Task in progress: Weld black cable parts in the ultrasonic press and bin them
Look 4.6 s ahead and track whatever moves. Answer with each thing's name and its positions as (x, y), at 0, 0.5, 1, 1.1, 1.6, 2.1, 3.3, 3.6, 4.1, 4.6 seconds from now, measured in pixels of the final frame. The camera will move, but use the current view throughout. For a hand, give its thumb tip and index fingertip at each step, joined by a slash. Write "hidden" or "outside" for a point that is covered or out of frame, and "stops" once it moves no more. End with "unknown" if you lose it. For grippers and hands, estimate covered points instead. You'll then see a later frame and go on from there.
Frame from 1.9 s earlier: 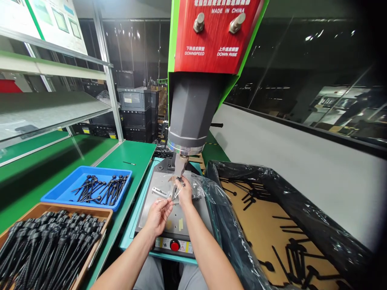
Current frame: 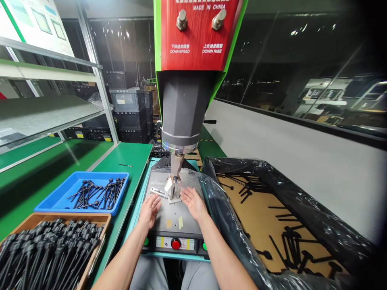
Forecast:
left hand: (155, 196)/(154, 196) (180, 191)/(180, 179) (181, 189)/(181, 177) (181, 189)/(180, 177) (181, 187)/(182, 177) (145, 221)/(140, 209) (142, 235)/(138, 223) (165, 225)/(166, 224) (167, 197)/(168, 197) (166, 194)/(164, 194)
right hand: (193, 187)/(187, 187) (192, 194)/(186, 194) (196, 203)/(190, 203) (196, 204)/(191, 204) (200, 211)/(195, 209) (216, 241)/(218, 235) (208, 244)/(216, 233) (208, 244)/(216, 233) (217, 243)/(218, 239) (168, 200)/(165, 194)

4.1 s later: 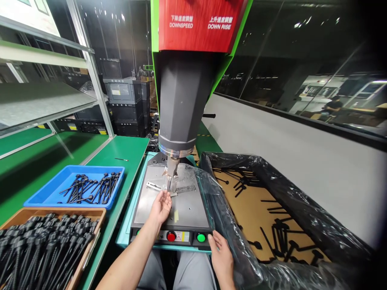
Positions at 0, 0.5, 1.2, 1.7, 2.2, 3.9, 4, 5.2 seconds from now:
black cable part with round head: (169, 183) (169, 182) (171, 179) (172, 222) (172, 231) outside outside hidden
left hand: (163, 191)/(164, 191) (163, 189)/(161, 189) (161, 184)/(159, 184) (158, 195)/(155, 195) (175, 237)/(174, 235) outside outside unknown
right hand: (211, 235)/(212, 231) (164, 195)/(161, 189) (170, 172)/(171, 170) (176, 202)/(175, 204) (169, 232)/(172, 224) unknown

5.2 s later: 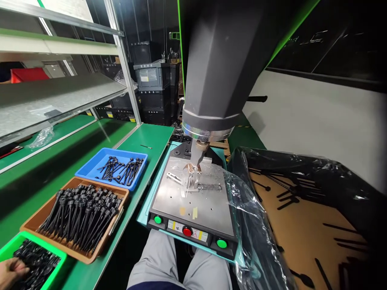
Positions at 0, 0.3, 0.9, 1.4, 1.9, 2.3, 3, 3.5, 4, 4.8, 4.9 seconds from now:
black cable part with round head: hidden hidden hidden (208, 266) (189, 248) (188, 251) (197, 254) (198, 246) (187, 223) (195, 174) (195, 173)
small black cap: hidden hidden (167, 226) (180, 223) (184, 234) (184, 240) (195, 237) (195, 220) hidden hidden hidden

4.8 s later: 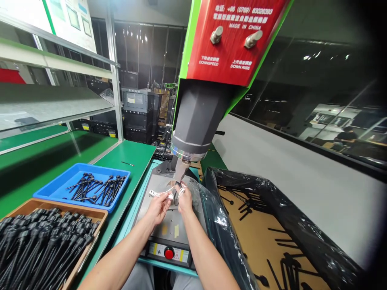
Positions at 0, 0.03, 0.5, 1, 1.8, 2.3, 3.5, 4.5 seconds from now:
clear plastic film: (183, 188) (182, 188) (182, 189) (180, 188) (184, 174) (183, 179) (184, 183) (185, 187)
left hand: (168, 193)/(167, 192) (168, 193)/(167, 192) (167, 193)/(165, 193) (165, 192)/(162, 192) (163, 176)/(159, 177) (166, 181)/(162, 181) (166, 186)/(163, 182) (167, 191)/(163, 187)
right hand: (176, 186)/(178, 181) (176, 185)/(178, 181) (177, 184)/(177, 181) (181, 200)/(185, 189) (203, 183)/(200, 183) (210, 187)/(205, 185) (199, 192)/(203, 190) (199, 194)/(198, 194)

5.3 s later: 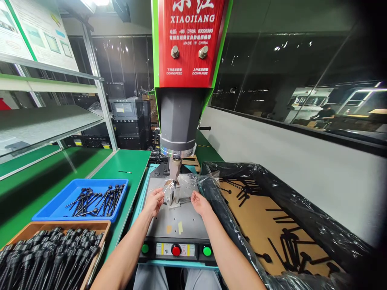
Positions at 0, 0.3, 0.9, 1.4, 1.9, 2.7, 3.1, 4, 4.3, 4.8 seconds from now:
black cable part with round head: (172, 195) (172, 195) (172, 195) (172, 195) (172, 195) (172, 195) (172, 195) (174, 190) (181, 216) (179, 224)
left hand: (165, 193)/(162, 189) (165, 193)/(162, 189) (146, 215)/(143, 215) (144, 243)/(137, 233) (143, 245)/(137, 233) (169, 196)/(168, 196) (164, 191)/(162, 193) (165, 192)/(163, 191) (166, 203)/(164, 203) (181, 234)/(181, 234)

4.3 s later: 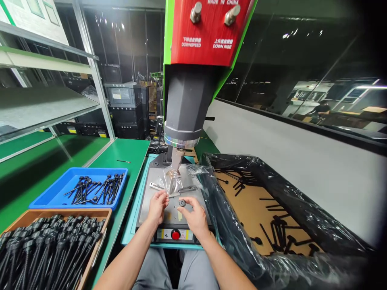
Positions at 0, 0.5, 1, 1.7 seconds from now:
black cable part with round head: (182, 205) (181, 213) (176, 229) outside
small black cap: (182, 202) (181, 209) (175, 210) hidden
left hand: (167, 193)/(165, 192) (182, 222)/(182, 221) (180, 229)/(180, 233) (20, 274)/(24, 267)
right hand: (179, 206)/(181, 199) (178, 214)/(181, 207) (172, 220)/(170, 221) (157, 237)/(155, 237)

